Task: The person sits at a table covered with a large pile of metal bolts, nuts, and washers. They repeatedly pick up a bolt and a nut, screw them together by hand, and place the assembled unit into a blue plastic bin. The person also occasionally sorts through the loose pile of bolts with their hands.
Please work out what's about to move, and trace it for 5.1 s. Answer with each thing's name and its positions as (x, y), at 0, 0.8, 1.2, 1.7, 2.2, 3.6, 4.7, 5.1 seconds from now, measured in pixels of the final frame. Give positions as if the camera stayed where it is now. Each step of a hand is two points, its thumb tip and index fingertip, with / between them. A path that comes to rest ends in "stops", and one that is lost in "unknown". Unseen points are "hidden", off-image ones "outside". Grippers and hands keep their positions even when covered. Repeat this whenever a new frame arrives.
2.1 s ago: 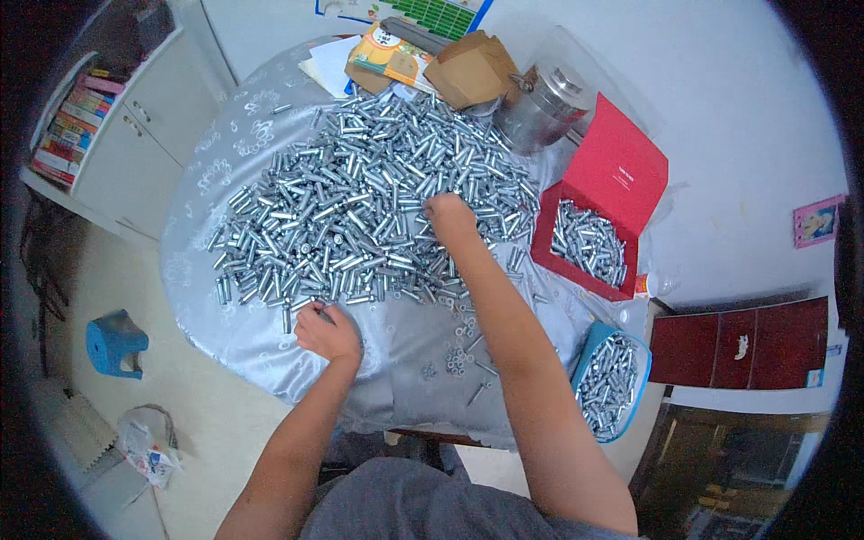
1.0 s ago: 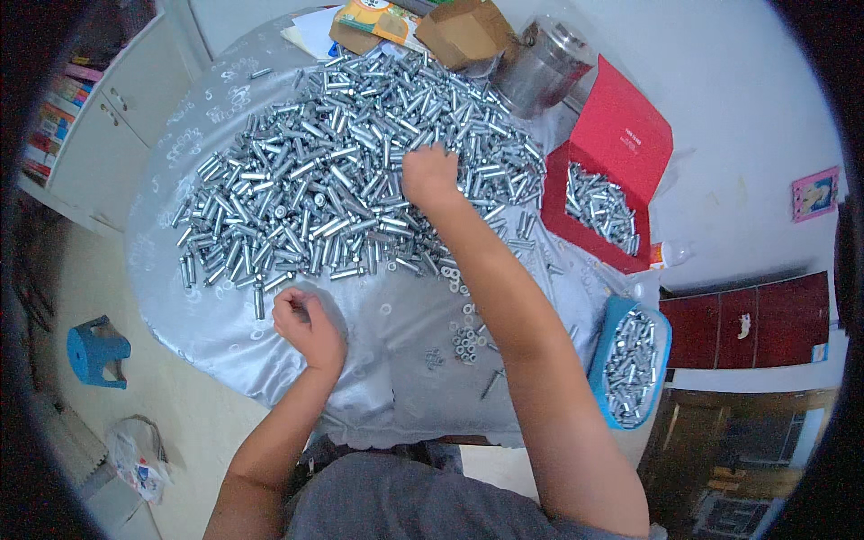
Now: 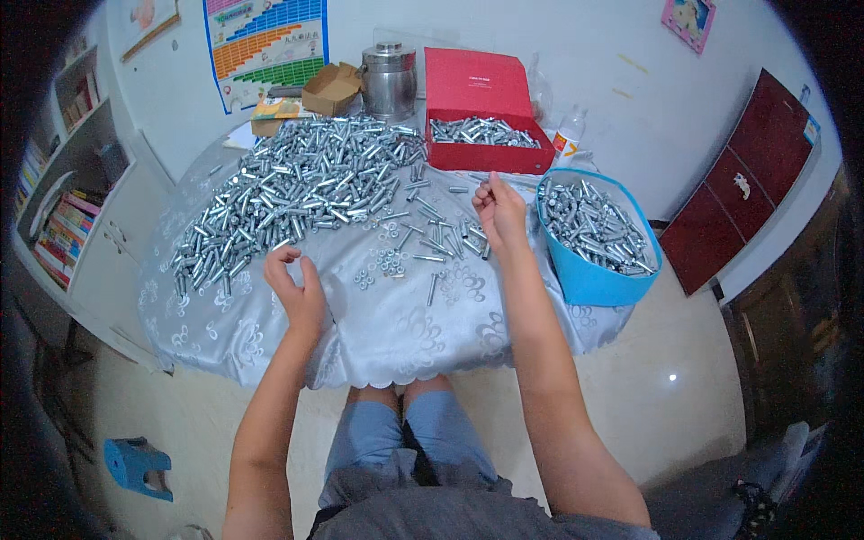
threaded steel bolt: (483, 181) (489, 181) (461, 181) (421, 207) (416, 222) hidden (391, 224) hidden
steel expansion sleeve: hidden hidden (409, 181) (399, 205) (408, 223) hidden (387, 226) hidden
left hand: (304, 260)/(296, 252) (447, 195)/(448, 185) (416, 191)/(415, 184) (407, 210)/(406, 202) (417, 235)/(416, 221) (368, 210)/(371, 235) (383, 209)/(376, 239) (381, 206)/(391, 231)
right hand: (496, 175)/(491, 184) (506, 184)/(500, 185) (476, 187)/(467, 185) (435, 209)/(426, 204) (422, 210)/(408, 205) (401, 246)/(406, 238) (401, 224)/(399, 217) (409, 207)/(399, 204)

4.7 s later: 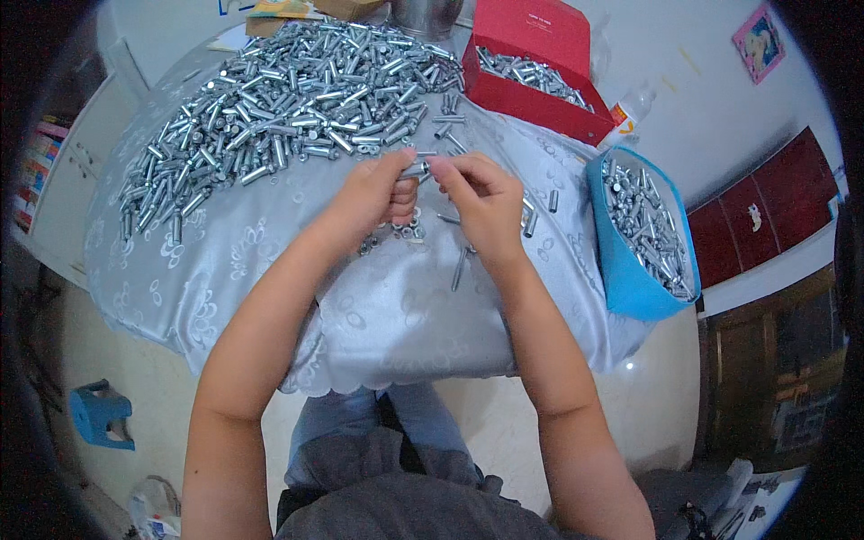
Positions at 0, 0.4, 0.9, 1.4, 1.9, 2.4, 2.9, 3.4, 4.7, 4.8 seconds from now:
threaded steel bolt: (419, 170) hidden hidden hidden hidden hidden hidden (392, 182) hidden hidden
left hand: (410, 147)/(392, 188) (414, 143)/(421, 182) (360, 145)/(404, 178) (366, 138)/(399, 172) (348, 128)/(382, 155) (306, 122)/(335, 143) (352, 127)/(362, 157) (390, 176)/(389, 197) (365, 144)/(363, 164) (369, 144)/(366, 167)
right hand: (434, 173)/(432, 162) (453, 152)/(436, 144) (300, 192)/(288, 176) (296, 194)/(295, 179) (298, 192)/(301, 183) (304, 176)/(312, 173) (435, 154)/(431, 163) (405, 180)/(405, 188) (384, 247)/(391, 228) (381, 249)/(388, 231)

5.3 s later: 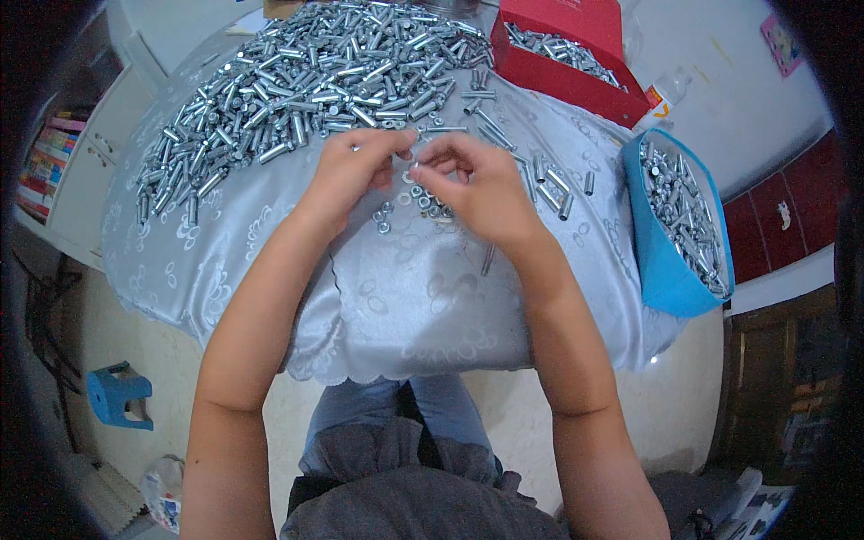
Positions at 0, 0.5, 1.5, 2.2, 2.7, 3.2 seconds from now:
threaded steel bolt: hidden (401, 170) (410, 157) (416, 164) (414, 157) (417, 171)
steel expansion sleeve: hidden (391, 171) (402, 157) (408, 165) (406, 159) (411, 172)
left hand: (407, 133)/(403, 155) (412, 138)/(406, 169) (410, 122)/(387, 177) (414, 127)/(395, 183) (411, 122)/(391, 182) (421, 136)/(398, 185)
right hand: (420, 181)/(422, 167) (426, 168)/(421, 158) (425, 178)/(432, 139) (432, 176)/(437, 151) (426, 170)/(437, 148) (420, 180)/(430, 183)

